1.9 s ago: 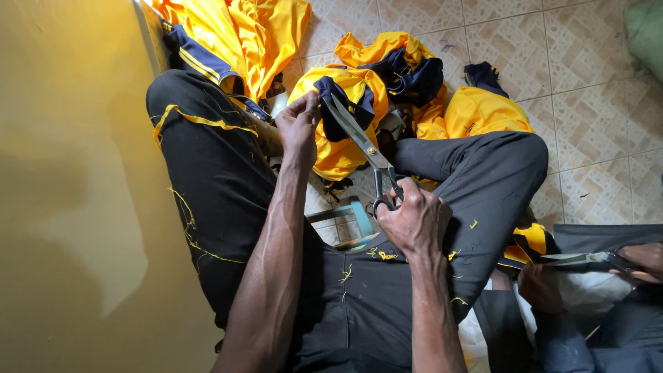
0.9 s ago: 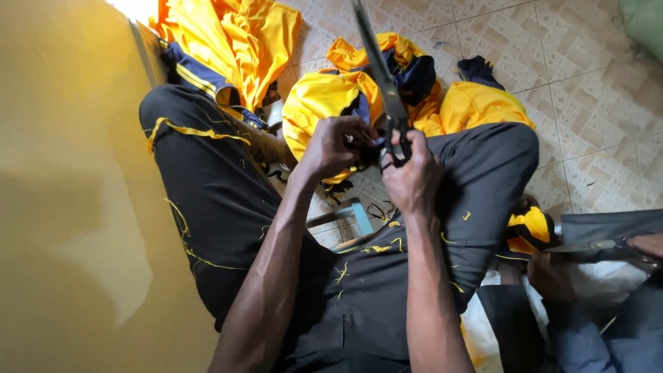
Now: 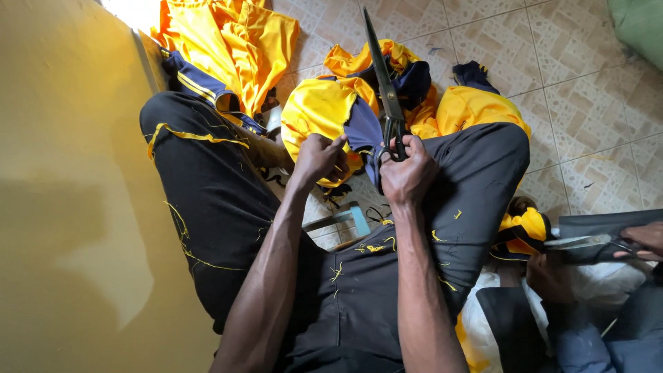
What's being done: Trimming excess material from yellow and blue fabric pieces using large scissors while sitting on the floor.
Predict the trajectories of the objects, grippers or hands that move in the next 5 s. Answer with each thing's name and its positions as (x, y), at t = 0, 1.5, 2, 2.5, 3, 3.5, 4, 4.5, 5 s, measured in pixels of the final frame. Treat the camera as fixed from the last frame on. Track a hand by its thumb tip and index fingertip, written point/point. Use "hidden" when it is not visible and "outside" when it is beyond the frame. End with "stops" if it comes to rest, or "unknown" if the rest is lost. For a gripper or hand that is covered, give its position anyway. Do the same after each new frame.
large black-handled scissors: (388, 96) (403, 97) (371, 101) (450, 106) (445, 99) (386, 100) (355, 148) (353, 152) (358, 142)
yellow and navy shirt with striped trim: (331, 126) (321, 143) (318, 142) (345, 139) (349, 136) (343, 132) (331, 134) stops
left hand: (349, 136)/(349, 163) (284, 104)/(280, 100) (323, 133)/(315, 126) (360, 168)/(359, 173) (357, 113)/(355, 106) (324, 114)/(294, 96) (296, 95)/(298, 103) (298, 100)/(301, 106) (295, 96)/(304, 102)
right hand: (383, 145)/(392, 147) (379, 150)/(385, 141) (349, 164)/(363, 154) (398, 134)/(411, 136) (400, 132)/(409, 135) (377, 150)/(378, 149) (382, 194)/(385, 181) (381, 196)/(384, 185) (384, 191)/(387, 177)

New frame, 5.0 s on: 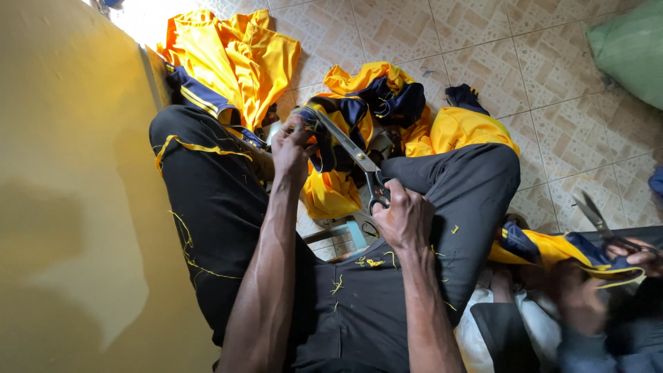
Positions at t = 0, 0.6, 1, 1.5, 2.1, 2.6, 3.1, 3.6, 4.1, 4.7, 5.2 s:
large black-handled scissors: (359, 157) (358, 163) (352, 164) (354, 162) (354, 161) (351, 168) stops
left hand: (300, 112)/(308, 118) (311, 126)/(298, 125) (302, 123)/(297, 127) (285, 119)/(292, 123) (313, 136)/(311, 130) (304, 131)/(303, 129) (313, 132)/(312, 130) (302, 132)/(304, 129) (299, 128)/(302, 125) (300, 127)/(296, 127) (306, 130)/(300, 120)
right hand: (384, 204)/(387, 191) (381, 207)/(383, 195) (375, 207)/(377, 199) (380, 208)/(381, 198) (381, 209)/(384, 199) (378, 211)/(382, 202) (376, 205)/(379, 204) (370, 212)/(380, 206) (380, 207)/(384, 201) (375, 213)/(381, 204) (374, 214)/(379, 204)

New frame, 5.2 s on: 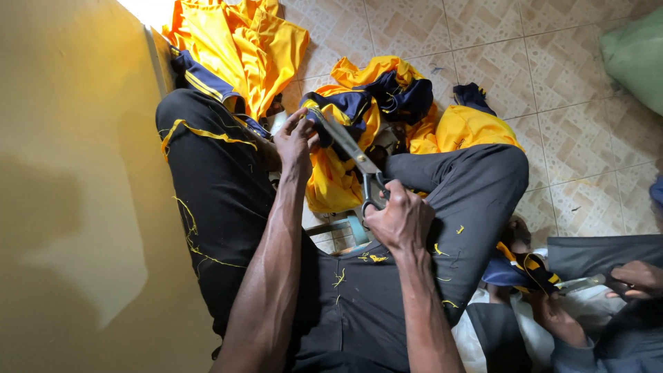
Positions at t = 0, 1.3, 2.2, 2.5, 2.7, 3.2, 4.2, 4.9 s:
large black-handled scissors: (359, 160) (357, 164) (372, 151) (369, 153) (370, 152) (367, 156) (387, 111) (416, 113)
left hand: (314, 120)/(308, 109) (300, 121)/(303, 118) (310, 117)/(312, 117) (325, 121)/(310, 121) (322, 122)/(313, 123) (336, 131)/(315, 119) (370, 130)/(373, 119) (354, 188)/(351, 175)
right hand: (379, 208)/(384, 198) (382, 213)/(385, 200) (381, 195)/(389, 190) (381, 198)/(384, 194) (385, 201)/(384, 196) (385, 201)/(386, 195) (371, 175)/(386, 165) (383, 169)/(400, 164)

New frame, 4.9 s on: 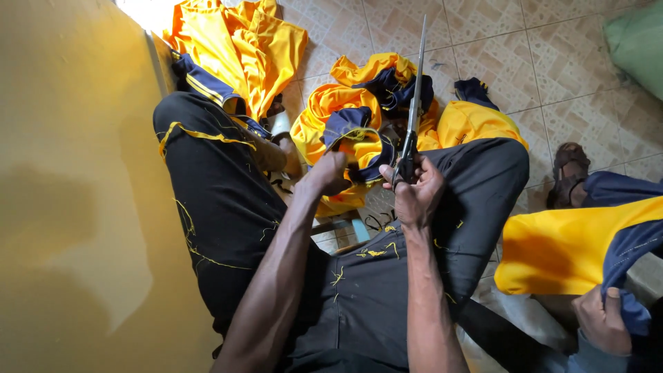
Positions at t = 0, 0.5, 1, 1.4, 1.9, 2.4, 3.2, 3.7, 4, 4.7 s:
large black-handled scissors: (413, 109) (396, 113) (359, 141) (354, 148) (352, 160) (357, 153) (361, 151) (366, 143) (365, 142) (406, 114)
left hand: (354, 186)/(351, 173) (332, 128)/(337, 131) (309, 111)/(310, 119) (289, 111)/(302, 125) (295, 108)/(305, 117) (309, 108)/(319, 119) (312, 116)/(312, 116) (308, 116)/(305, 109) (321, 113)/(316, 109) (326, 130)/(311, 125)
right hand: (381, 165)/(398, 160) (385, 163)/(397, 165) (363, 181)/(381, 183) (365, 189)/(380, 187) (372, 205)/(379, 198) (366, 195)/(380, 193) (362, 190)/(383, 194) (372, 188)/(382, 192) (366, 181)/(383, 189) (381, 169)/(396, 169)

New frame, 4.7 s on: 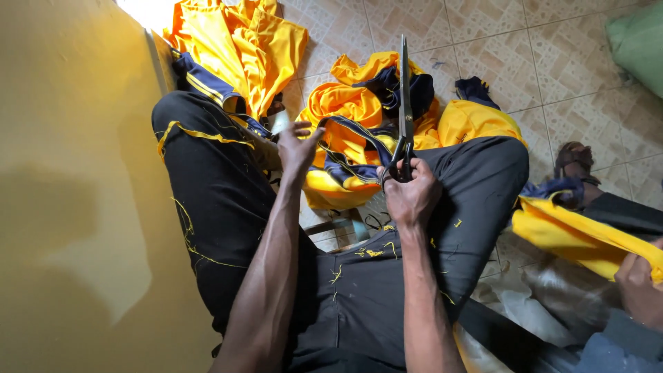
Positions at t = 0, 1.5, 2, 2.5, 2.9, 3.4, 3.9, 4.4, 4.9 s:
large black-handled scissors: (405, 114) (393, 113) (353, 158) (356, 156) (364, 149) (373, 146) (384, 117) (355, 155) (352, 156)
left hand: (325, 129)/(310, 124) (323, 119)/(323, 125) (308, 113)/(302, 112) (311, 117)/(305, 113) (311, 126)/(308, 118) (320, 120)/(316, 124) (369, 127)/(372, 131) (315, 119)/(301, 119) (311, 117)/(291, 119)
right hand: (380, 169)/(395, 169) (381, 167)/(392, 166) (378, 206)/(384, 194) (378, 194)/(384, 188) (381, 197)/(387, 186) (389, 194)/(390, 187) (375, 170)/(387, 171) (357, 191)/(378, 191) (370, 198)/(375, 193)

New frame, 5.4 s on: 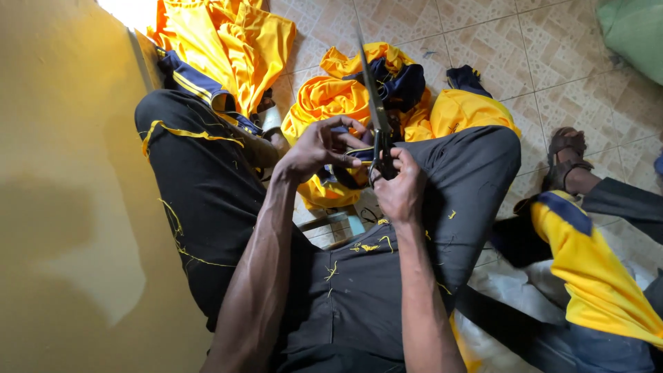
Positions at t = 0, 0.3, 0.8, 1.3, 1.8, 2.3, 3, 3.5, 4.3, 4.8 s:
large black-handled scissors: (376, 109) (402, 106) (407, 106) (415, 107) (419, 106) (424, 105) (405, 104) (423, 102) (429, 112) (387, 106)
yellow and navy shirt with striped trim: (329, 143) (334, 142) (332, 142) (333, 142) (333, 143) (334, 143) (338, 138) (340, 142) (344, 143) (335, 139)
left hand: (366, 171)/(367, 133) (359, 160)/(355, 147) (373, 157)/(371, 135) (371, 157)/(377, 153) (367, 156)/(354, 145) (352, 143)/(353, 152) (361, 122)/(352, 119) (370, 133)/(365, 116) (360, 127)/(354, 109) (362, 163)/(362, 156)
right hand: (372, 168)/(379, 157) (379, 161)/(393, 154) (384, 163)/(394, 155) (391, 161)/(403, 154) (388, 158)/(404, 153) (394, 159)/(407, 151) (384, 154)/(392, 147) (389, 145)/(398, 146) (394, 145)/(402, 146) (375, 155)/(382, 156)

